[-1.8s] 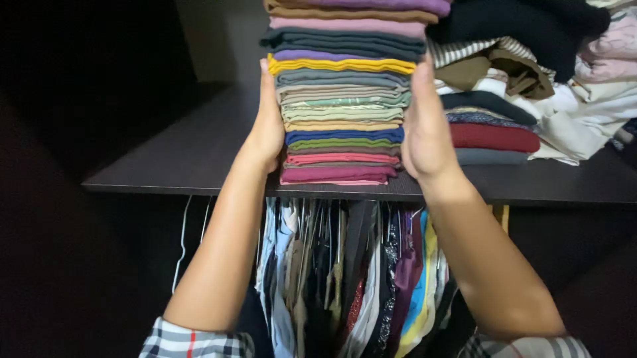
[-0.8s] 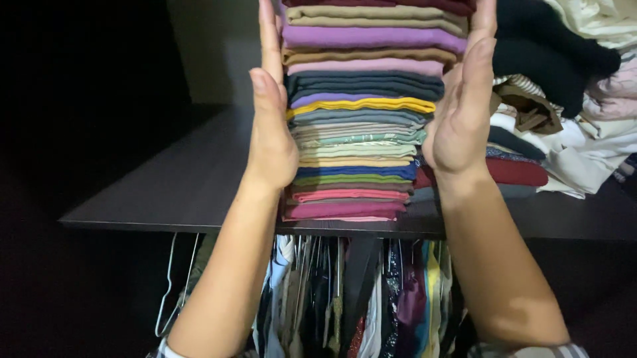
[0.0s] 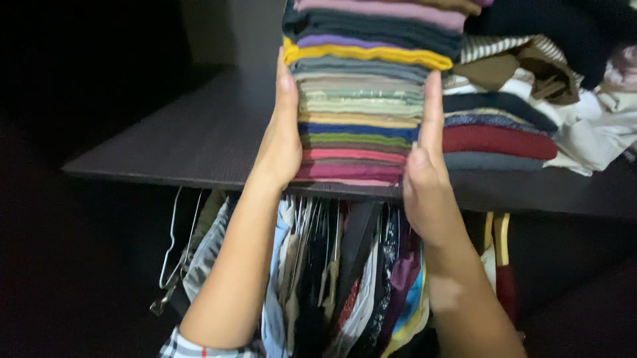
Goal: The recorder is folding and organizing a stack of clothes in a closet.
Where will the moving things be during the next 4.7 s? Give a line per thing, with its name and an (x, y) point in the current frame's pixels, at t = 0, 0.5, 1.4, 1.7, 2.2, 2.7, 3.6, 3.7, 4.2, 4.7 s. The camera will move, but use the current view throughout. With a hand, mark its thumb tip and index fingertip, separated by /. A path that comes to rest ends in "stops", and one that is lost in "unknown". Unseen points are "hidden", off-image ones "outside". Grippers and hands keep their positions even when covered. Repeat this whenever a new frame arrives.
left hand: (281, 84)/(284, 45) (292, 92)/(276, 61) unknown
right hand: (414, 144)/(431, 79) (361, 214)/(417, 121) unknown

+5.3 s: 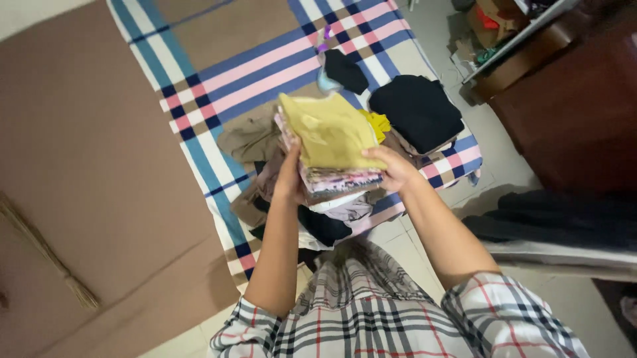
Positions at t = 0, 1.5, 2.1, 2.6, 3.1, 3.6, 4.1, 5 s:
yellow-topped stack of folded patterned scarves: (331, 139) outside outside outside outside hidden hidden hidden
left hand: (296, 141)/(314, 139) outside outside outside outside unknown
right hand: (365, 152)/(353, 152) outside outside outside outside unknown

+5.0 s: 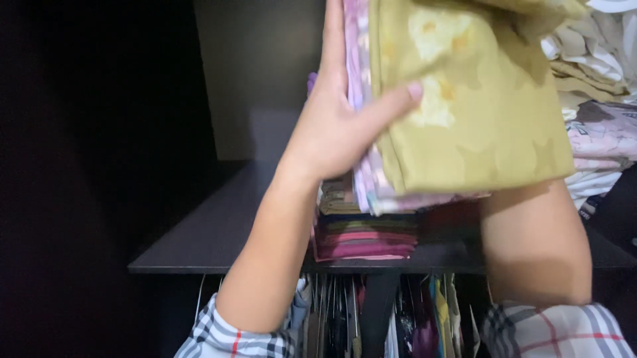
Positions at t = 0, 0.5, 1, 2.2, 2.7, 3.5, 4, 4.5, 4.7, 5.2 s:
yellow-topped stack of folded patterned scarves: (458, 99) (417, 65) (431, 40) (402, 31) (382, 67) (396, 75) (374, 85) (370, 78) (360, 69) (345, 40)
left hand: (421, 85)/outside (351, 27)/outside outside outside (313, 9)/(284, 31) (334, 44)/(301, 34) (333, 17)/(295, 34) (314, 14)/(276, 5) (330, 25)/outside (322, 123)/(300, 100)
right hand: (467, 130)/(446, 114) (448, 77)/(426, 66) (436, 35)/(412, 33) outside (427, 32)/(407, 13) (376, 27)/(367, 17) (369, 136)/(360, 66) (384, 122)/(359, 59) (376, 99)/(346, 40) (366, 70)/(347, 14)

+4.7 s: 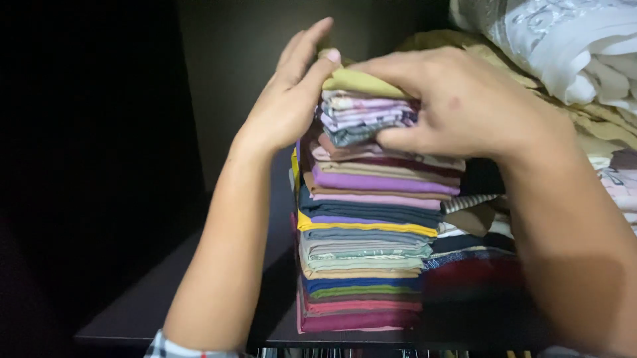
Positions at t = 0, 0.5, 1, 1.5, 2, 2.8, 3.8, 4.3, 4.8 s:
stack of folded plain multicolored scarves: (365, 239) (365, 239) (365, 239) (365, 239) (365, 239) (365, 239) (365, 239) (352, 225) (348, 230)
yellow-topped stack of folded patterned scarves: (366, 107) (350, 76) (331, 93) (353, 105) (340, 103) (363, 106) (367, 104) (359, 96) (368, 109)
left hand: (333, 59)/(326, 20) (322, 165)/(300, 138) (326, 161)/(310, 155) (329, 177)/(333, 161) (326, 176)/(326, 167) (308, 152)/(294, 126) (309, 114)/(287, 52) (295, 116)/(337, 120) (266, 187)/(259, 136)
right hand: (384, 143)/(350, 78) (373, 108)/(352, 49) (353, 107)/(325, 62) (378, 140)/(348, 73) (378, 128)/(345, 76) (403, 162)/(389, 85) (410, 152)/(436, 75) (464, 102)/(412, 72) (462, 185)/(444, 134)

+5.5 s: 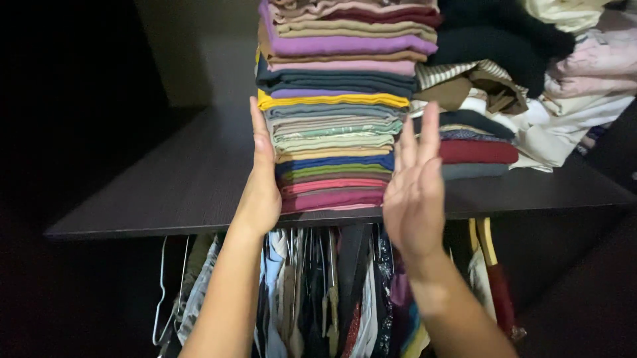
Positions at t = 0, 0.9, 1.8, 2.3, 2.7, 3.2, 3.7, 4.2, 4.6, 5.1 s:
stack of folded plain multicolored scarves: (336, 109) (338, 141) hidden hidden hidden hidden hidden hidden hidden hidden
left hand: (258, 135)/(252, 99) outside/(184, 342) unknown
right hand: (439, 158)/(433, 105) outside unknown

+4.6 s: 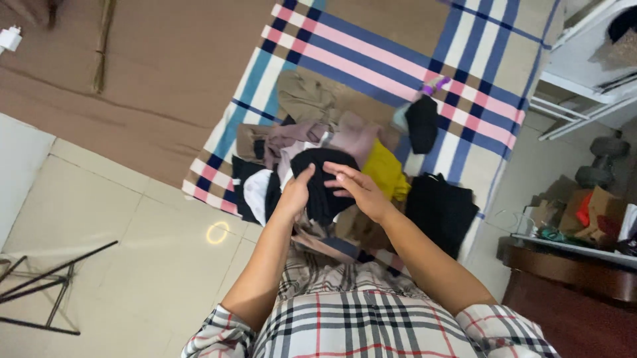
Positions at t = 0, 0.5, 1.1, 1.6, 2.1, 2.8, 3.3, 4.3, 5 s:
folded black garment: (323, 182) (210, 102) (219, 109) (215, 105) stops
stack of folded black, beige and maroon garments: (440, 214) (440, 214) (440, 214) (440, 214) (440, 218) (450, 210) (371, 89) (130, 49) (153, 72)
mauve pink cloth: (353, 136) (353, 136) (353, 136) (353, 136) (353, 136) (353, 136) (353, 136) (353, 136) (371, 168)
left hand: (313, 167)/(320, 166) (197, 92)/(212, 92) (211, 149)/(210, 149) (310, 140)/(301, 110) (437, 272)/(461, 245) (450, 231)/(459, 196) (339, 128)/(338, 82) (173, 109)/(159, 71) (312, 203)/(326, 178)
right hand: (341, 176)/(328, 165) (239, 127)/(244, 122) (222, 125)/(232, 125) (384, 175)/(393, 168) (448, 276)/(424, 265) (470, 236)/(453, 220) (385, 130)/(393, 118) (227, 113)/(229, 106) (383, 194)/(383, 193)

